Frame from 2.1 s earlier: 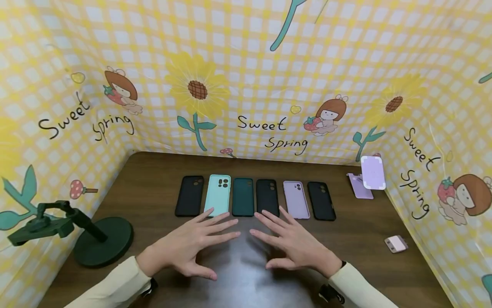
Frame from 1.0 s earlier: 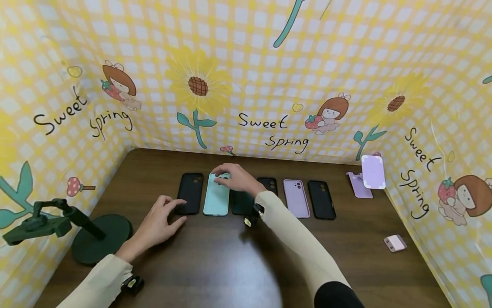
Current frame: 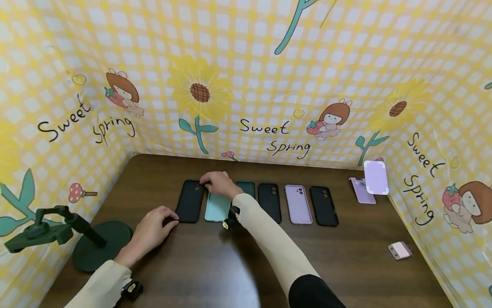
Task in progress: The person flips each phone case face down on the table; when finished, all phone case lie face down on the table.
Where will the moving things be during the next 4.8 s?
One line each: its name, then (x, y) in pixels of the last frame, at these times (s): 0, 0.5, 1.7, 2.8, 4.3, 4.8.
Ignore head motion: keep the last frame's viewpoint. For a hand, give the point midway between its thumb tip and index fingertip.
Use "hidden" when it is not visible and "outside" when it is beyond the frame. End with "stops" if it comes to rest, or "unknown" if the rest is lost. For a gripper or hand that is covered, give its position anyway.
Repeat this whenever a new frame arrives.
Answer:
black phone case: (190, 201) (190, 200) (220, 191) (217, 188) (190, 194) (187, 197)
left hand: (171, 221) (170, 218) (195, 215) (196, 208) (177, 202) (175, 205)
right hand: (195, 184) (195, 179) (226, 168) (214, 170) (195, 179) (192, 183)

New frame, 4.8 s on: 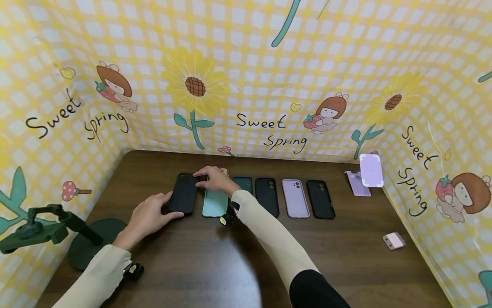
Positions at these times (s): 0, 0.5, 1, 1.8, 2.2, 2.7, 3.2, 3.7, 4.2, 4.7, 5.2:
mint green phone case: (215, 197) (215, 197) (215, 197) (215, 197) (214, 199) (213, 194) (213, 191) (215, 188) stops
left hand: (171, 201) (168, 204) (182, 203) (199, 217) (197, 216) (195, 211) (197, 209) (198, 209) (199, 207) (208, 197) (209, 197)
right hand: (188, 179) (185, 182) (215, 173) (219, 180) (218, 181) (219, 174) (216, 169) stops

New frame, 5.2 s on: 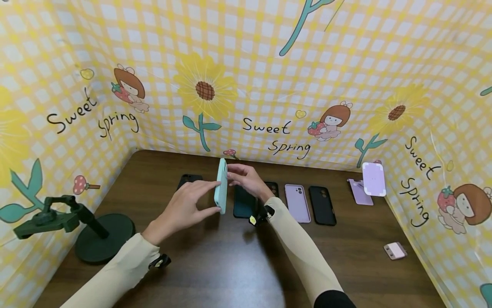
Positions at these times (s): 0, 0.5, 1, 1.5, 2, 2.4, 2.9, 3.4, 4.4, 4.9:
mint green phone case: (221, 186) (218, 183) (218, 184) (217, 191) (214, 194) (213, 194) (218, 188) stops
dark teal phone case: (244, 200) (244, 200) (244, 200) (244, 200) (244, 200) (244, 200) (244, 200) (246, 198) (248, 187) (248, 186)
left hand: (213, 196) (204, 195) (203, 197) (203, 201) (201, 204) (204, 204) (227, 208) (231, 218) (228, 205) (230, 206)
right hand: (219, 170) (224, 164) (222, 168) (218, 177) (215, 182) (220, 181) (246, 184) (245, 188) (249, 174) (248, 170)

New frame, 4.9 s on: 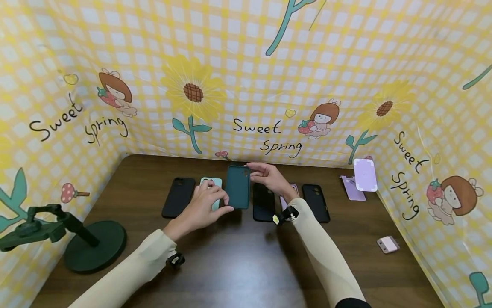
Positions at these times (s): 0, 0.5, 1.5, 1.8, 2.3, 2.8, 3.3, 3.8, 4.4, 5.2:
dark teal phone case: (238, 187) (239, 185) (241, 188) (239, 187) (236, 186) (236, 186) (236, 187) (236, 197) (237, 199) (240, 188)
left hand: (222, 207) (222, 206) (235, 201) (232, 197) (223, 196) (223, 197) (224, 198) (224, 206) (223, 208) (235, 211)
right hand: (240, 171) (237, 171) (234, 174) (236, 175) (240, 170) (241, 168) (239, 171) (236, 183) (233, 187) (258, 183)

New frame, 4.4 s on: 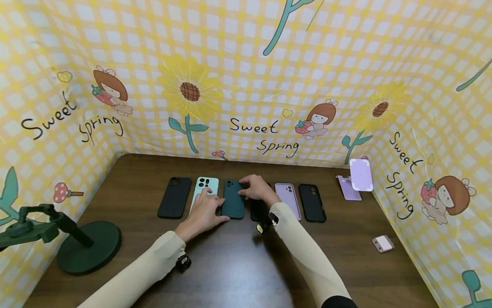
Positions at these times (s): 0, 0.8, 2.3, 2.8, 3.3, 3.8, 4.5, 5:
dark teal phone case: (234, 198) (241, 190) stops
black phone case: (258, 207) (258, 207) (262, 198) (263, 186) (264, 186) (266, 184) (264, 188) (261, 187)
left hand: (220, 208) (231, 211) (246, 213) (247, 205) (247, 206) (250, 202) (255, 198) (251, 196)
right hand: (230, 187) (255, 183) (259, 182) (263, 169) (259, 169) (258, 168) (256, 174) (258, 172)

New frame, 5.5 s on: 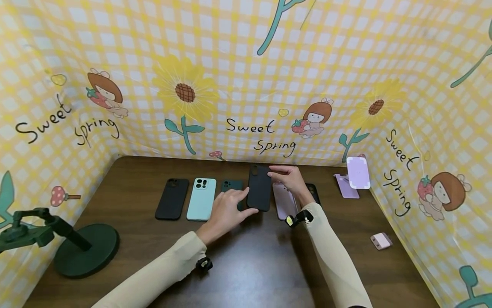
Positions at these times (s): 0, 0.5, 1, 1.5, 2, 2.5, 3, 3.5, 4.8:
black phone case: (259, 188) (260, 192) (258, 200) (259, 200) (260, 192) stops
lavender phone case: (284, 201) (284, 201) (284, 201) (284, 201) (284, 201) (284, 201) (287, 203) (288, 191) (266, 190)
left hand: (245, 199) (246, 201) (248, 209) (247, 212) (254, 209) (272, 213) (271, 221) (269, 209) (247, 204)
right hand: (261, 169) (259, 175) (253, 184) (252, 184) (265, 181) (283, 186) (281, 189) (281, 175) (264, 169)

